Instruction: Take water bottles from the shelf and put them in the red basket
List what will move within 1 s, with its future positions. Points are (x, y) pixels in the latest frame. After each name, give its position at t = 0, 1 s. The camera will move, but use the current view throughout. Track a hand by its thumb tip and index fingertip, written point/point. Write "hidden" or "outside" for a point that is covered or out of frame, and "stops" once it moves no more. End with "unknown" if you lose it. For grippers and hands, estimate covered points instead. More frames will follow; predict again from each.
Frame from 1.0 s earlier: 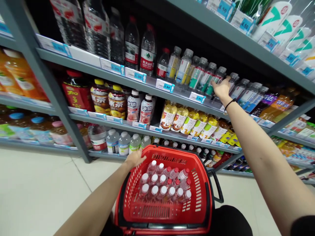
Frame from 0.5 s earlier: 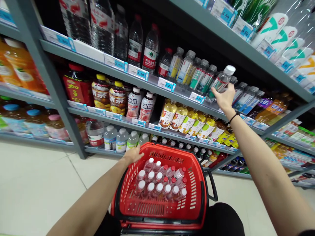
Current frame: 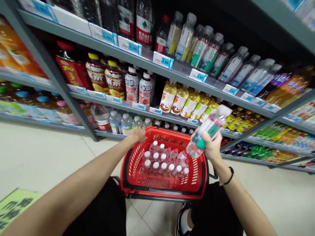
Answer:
clear water bottle with green label and white cap: (208, 132) (180, 149)
left hand: (149, 136)/(149, 131) (181, 130)/(182, 128)
right hand: (201, 131)/(200, 130) (183, 148)/(172, 154)

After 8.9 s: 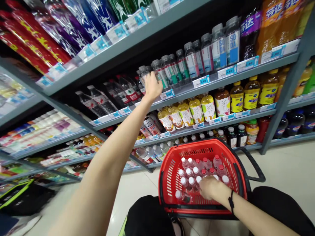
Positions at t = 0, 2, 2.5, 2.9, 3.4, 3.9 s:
clear water bottle with green label and white cap: (160, 75) (184, 163) (181, 158) (188, 163) (186, 176) (187, 169)
left hand: (158, 82)/(158, 73) (183, 159)/(179, 146) (183, 157)/(173, 144) (185, 161)/(179, 146) (184, 174)/(178, 154) (185, 166)/(178, 146)

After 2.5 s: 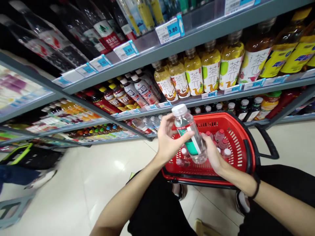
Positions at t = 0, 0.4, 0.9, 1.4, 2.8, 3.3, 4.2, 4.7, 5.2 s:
clear water bottle with green label and white cap: (190, 135) (199, 141) (200, 159) (197, 148) (197, 151) (196, 150) (185, 136) stops
left hand: (196, 135)/(180, 117) (198, 139)/(189, 120) (202, 162)/(193, 132) (197, 145)/(190, 120) (203, 156)/(186, 123) (201, 153)/(186, 122) (174, 124)/(170, 113) (169, 121)/(170, 114) (163, 119)/(170, 116)
right hand: (200, 132)/(190, 141) (202, 136)/(185, 149) (192, 151)/(188, 188) (200, 138)/(186, 145) (197, 141)/(180, 156) (197, 140)/(180, 154) (185, 158)/(188, 139) (190, 152)/(200, 133) (191, 148)/(194, 134)

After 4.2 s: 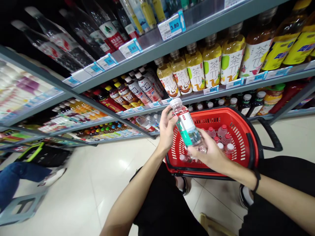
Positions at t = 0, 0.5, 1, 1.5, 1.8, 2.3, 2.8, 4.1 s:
left hand: (177, 115)/(173, 106) (172, 112)/(173, 107) (167, 111)/(173, 109) (171, 109)/(179, 108) (168, 109)/(177, 109) (165, 108)/(178, 109) (167, 107)/(177, 108) (192, 160)/(192, 155)
right hand: (188, 147)/(190, 131) (193, 143)/(202, 125) (194, 138)/(196, 126) (204, 127)/(193, 144) (195, 135)/(192, 152) (200, 139)/(190, 151) (212, 122)/(190, 148) (212, 157)/(215, 153)

